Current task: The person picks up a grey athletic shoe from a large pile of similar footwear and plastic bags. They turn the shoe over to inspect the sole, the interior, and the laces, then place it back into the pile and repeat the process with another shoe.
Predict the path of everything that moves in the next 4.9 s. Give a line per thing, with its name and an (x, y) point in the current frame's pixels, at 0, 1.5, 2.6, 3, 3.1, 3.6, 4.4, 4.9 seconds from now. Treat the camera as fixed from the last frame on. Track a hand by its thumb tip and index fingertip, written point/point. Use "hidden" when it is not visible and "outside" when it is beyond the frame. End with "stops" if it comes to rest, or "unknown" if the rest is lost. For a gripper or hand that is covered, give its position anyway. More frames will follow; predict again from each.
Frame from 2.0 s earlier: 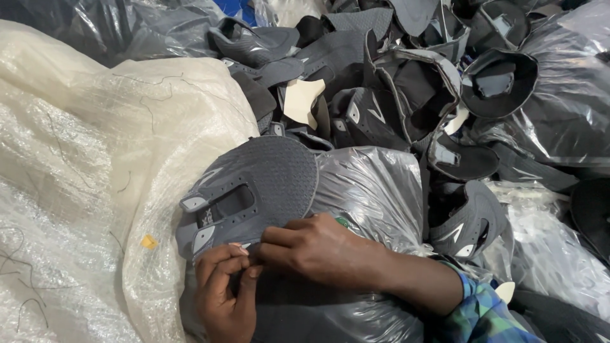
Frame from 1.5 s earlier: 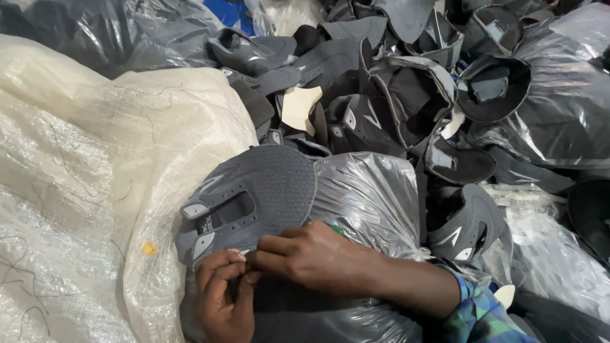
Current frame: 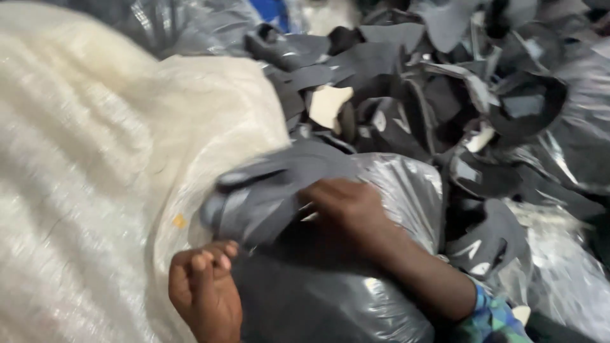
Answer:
grey shoe upper: (276, 191) (264, 231) (266, 229) (272, 231) (272, 228) (273, 228) (271, 232) (272, 233)
left hand: (197, 255)/(208, 260) (272, 242)/(257, 224) (267, 238)/(264, 239) (265, 237)/(261, 237) (265, 238)/(261, 238) (263, 238)/(261, 238) (155, 250)/(122, 244) (245, 246)/(222, 228)
right hand: (314, 215)/(308, 190) (307, 205)/(305, 169) (294, 244)/(291, 230) (289, 249)/(285, 234) (286, 250)/(283, 236) (279, 250)/(282, 236) (277, 253)/(283, 237) (278, 255)/(279, 238)

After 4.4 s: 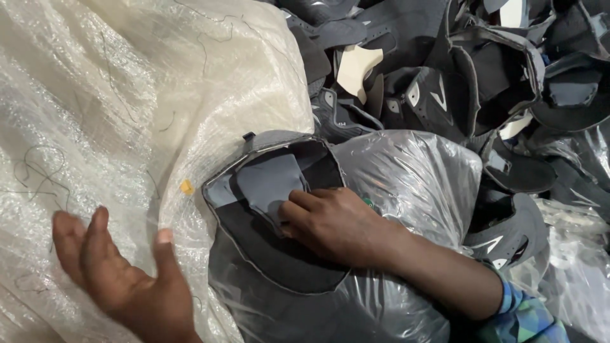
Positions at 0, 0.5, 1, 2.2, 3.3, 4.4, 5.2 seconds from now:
grey shoe upper: (281, 212) (280, 211) (279, 205) (269, 212) (268, 211) (299, 213) (295, 219)
green-handled thread snips: (368, 203) (366, 202) (430, 184) hidden hidden hidden hidden
left hand: (150, 223)/(110, 212) (249, 220)/(225, 197) (244, 220)/(176, 190) (181, 229)/(196, 254) (235, 322)/(274, 270) (282, 227)/(252, 206) (240, 219)/(247, 222)
right hand: (286, 235)/(294, 218) (287, 238)/(290, 219) (506, 142)/(530, 48) (359, 183)/(336, 122) (359, 182)/(362, 96) (362, 176)/(335, 115) (359, 171)/(334, 114)

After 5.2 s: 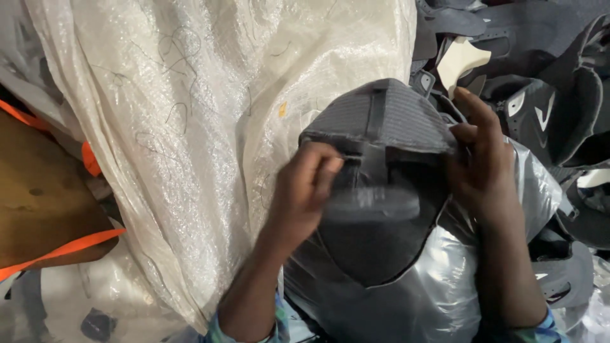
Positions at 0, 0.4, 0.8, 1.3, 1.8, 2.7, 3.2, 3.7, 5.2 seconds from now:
grey shoe upper: (376, 179) (374, 175) (377, 172) (410, 165) (484, 100) (422, 137) (365, 104) (373, 115) (362, 135)
left hand: (329, 158)/(330, 165) (232, 140)/(221, 139) (358, 200)/(342, 150) (402, 238)/(408, 199) (339, 179)/(317, 131) (349, 164)/(342, 162) (332, 140)/(334, 122) (337, 145)/(339, 128) (340, 167)/(334, 133)
right hand: (453, 161)/(464, 95) (459, 158)/(470, 98) (458, 165)/(470, 112) (489, 154)/(509, 116) (581, 133)/(601, 111) (509, 129)/(527, 98) (431, 161)/(472, 102) (463, 134)/(481, 104) (471, 165)/(449, 129)

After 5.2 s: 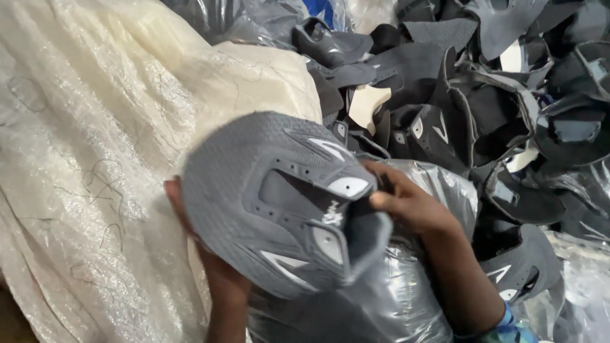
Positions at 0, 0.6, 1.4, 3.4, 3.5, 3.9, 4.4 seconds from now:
grey shoe upper: (284, 202) (293, 174) (300, 183) hidden hidden hidden hidden
left hand: (274, 237)/(259, 211) (285, 228)/(281, 202) (291, 261)/(284, 203) (297, 211)/(311, 190) (295, 211)/(309, 191) (287, 229)/(299, 211) (308, 237)/(319, 222)
right hand: (379, 191)/(358, 165) (365, 178)/(361, 144) (386, 189)/(369, 135) unknown

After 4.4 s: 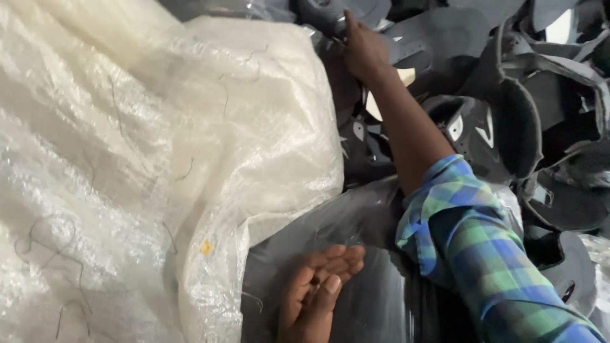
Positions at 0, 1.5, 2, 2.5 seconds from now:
grey shoe upper: (338, 13) hidden outside (276, 284)
grey shoe upper: (376, 50) hidden (352, 220) (345, 197)
green-handled thread snips: hidden hidden (430, 334) (442, 275)

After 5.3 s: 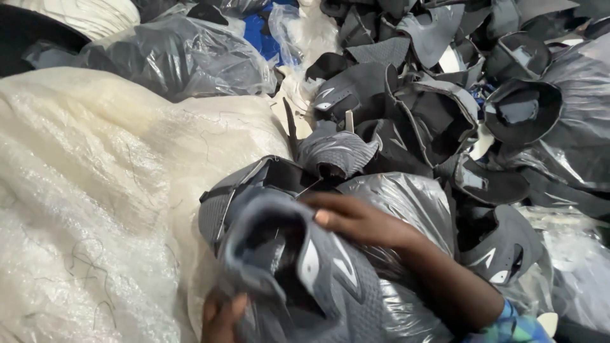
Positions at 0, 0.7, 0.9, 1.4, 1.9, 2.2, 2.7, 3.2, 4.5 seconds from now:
grey shoe upper: (300, 272) (289, 258) (279, 256) (293, 255) (281, 255) (284, 254) (289, 252) (284, 249) (289, 248)
green-handled thread snips: hidden (325, 225) (328, 219) (317, 209) (307, 240) (301, 259) (302, 266) (321, 175) (326, 171)
right hand: (317, 218)/(293, 204) (325, 240)/(295, 211) (321, 232)/(295, 209) (315, 228)/(293, 197) (320, 223)/(303, 189) (314, 268)/(292, 255) (328, 268)/(297, 266) (318, 185)/(313, 162) (324, 172)/(315, 173)

